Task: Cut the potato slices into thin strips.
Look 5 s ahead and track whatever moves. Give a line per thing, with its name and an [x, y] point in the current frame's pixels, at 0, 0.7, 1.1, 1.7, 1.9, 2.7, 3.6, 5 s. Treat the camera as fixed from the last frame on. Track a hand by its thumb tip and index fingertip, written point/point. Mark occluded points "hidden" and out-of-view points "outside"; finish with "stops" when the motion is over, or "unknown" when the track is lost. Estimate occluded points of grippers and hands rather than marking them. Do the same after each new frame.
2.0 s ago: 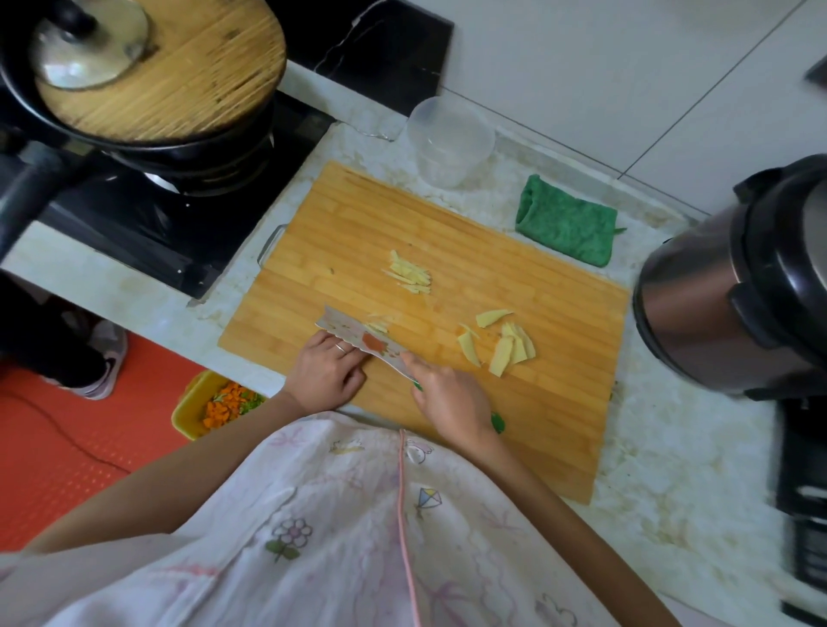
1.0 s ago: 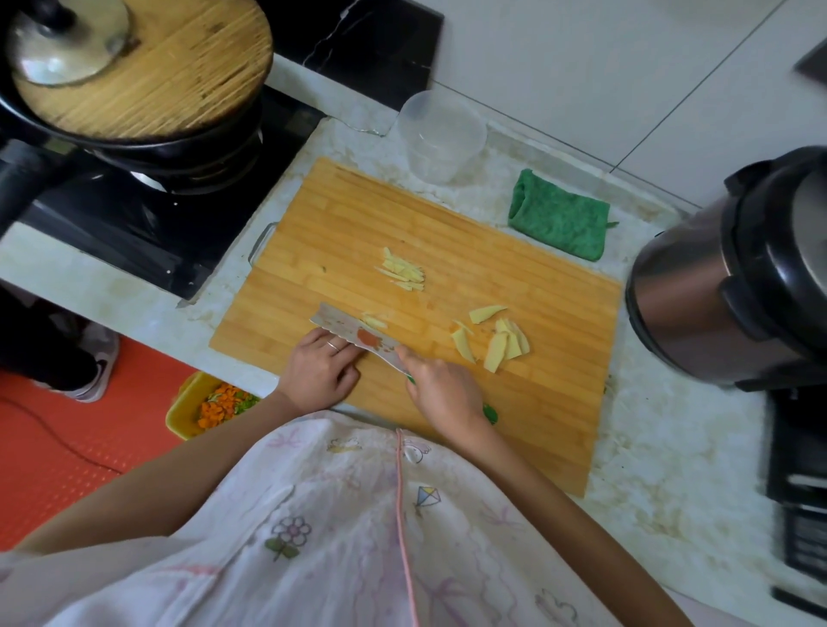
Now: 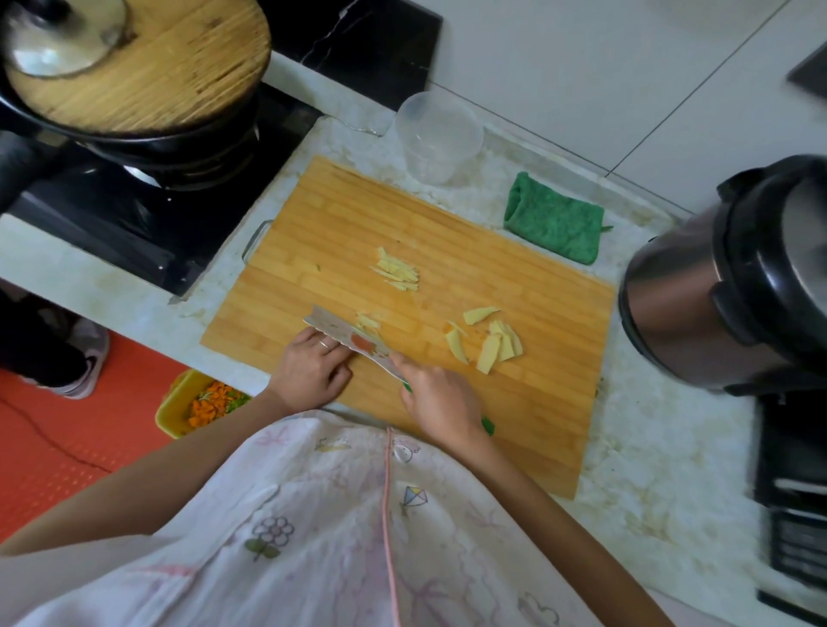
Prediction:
green-handled kitchen knife: [380, 354] [376, 345] [395, 304] [437, 315] [438, 320] [478, 315] [437, 336] [392, 349]
small bunch of thin potato strips: [367, 322] [367, 322] [391, 287] hidden hidden [394, 285] stops
left hand: [343, 355]/[352, 344] [344, 357]/[357, 339] [344, 362]/[364, 345] [405, 297]/[419, 279] [409, 289]/[421, 281] [369, 270]/[395, 263] [369, 344]/[376, 327] [371, 340]/[376, 333]
right hand: [403, 379]/[391, 343] [402, 368]/[389, 336] [418, 322]/[400, 289] [466, 360]/[450, 311] [462, 369]/[451, 315] [479, 355]/[481, 333] [453, 373]/[447, 344] [396, 384]/[392, 378]

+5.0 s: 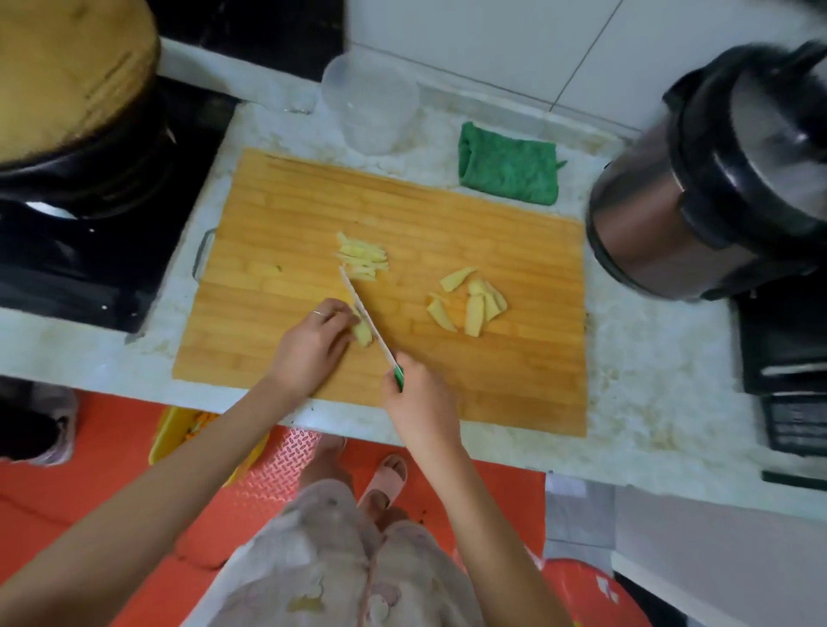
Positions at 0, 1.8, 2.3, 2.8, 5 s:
left hand: [352, 331]/[355, 322] [339, 346]/[348, 323] [337, 345]/[346, 319] [336, 343]/[344, 319] [337, 338]/[344, 328]
right hand: [389, 369]/[384, 364] [391, 367]/[377, 324] unknown

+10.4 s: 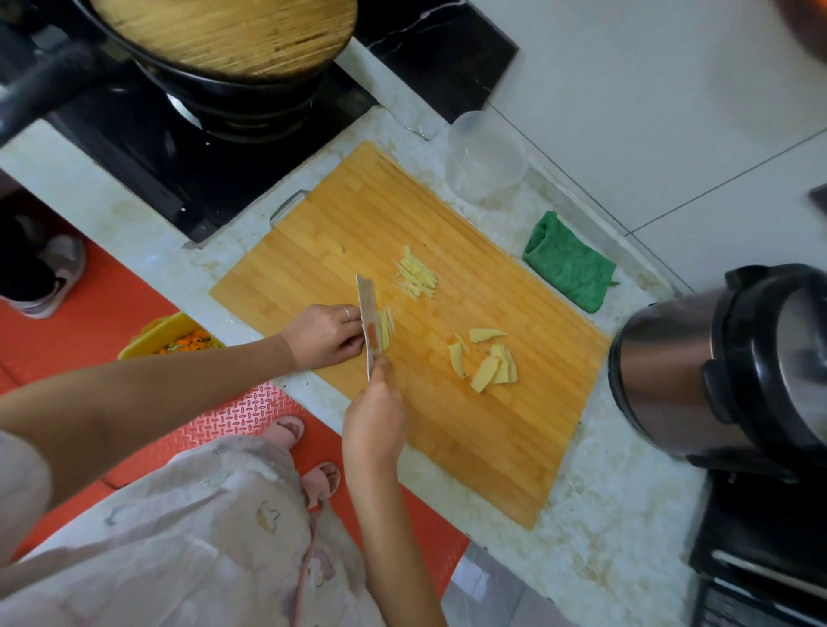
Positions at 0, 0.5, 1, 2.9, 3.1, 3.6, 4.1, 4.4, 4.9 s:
green-handled kitchen knife: hidden hidden [373, 338] [371, 342] [373, 341] [385, 351] stops
left hand: [366, 331]/[359, 334] [366, 333]/[363, 333] [366, 332]/[362, 333] [369, 335]/[362, 335] [367, 336]/[371, 331] [370, 341]/[374, 334] [375, 341]/[373, 338] [364, 351]/[369, 339] [361, 343]/[365, 337]

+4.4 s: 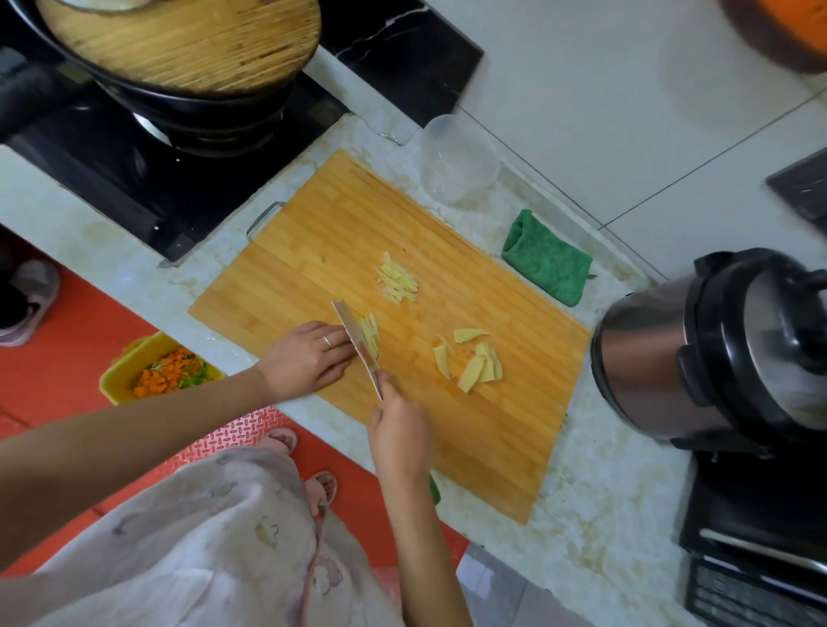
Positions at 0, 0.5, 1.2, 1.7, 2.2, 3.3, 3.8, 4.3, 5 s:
green-handled kitchen knife: [368, 362] [367, 363] [357, 354] [362, 354] [362, 353] [361, 360] [362, 361] [357, 342] [357, 348]
right hand: [385, 395]/[383, 356] [388, 397]/[384, 358] [377, 389]/[376, 349] [374, 413]/[376, 370] [381, 395]/[381, 353] [380, 402]/[379, 359] [382, 403]/[380, 361] [372, 384]/[373, 343] [374, 391]/[374, 348]

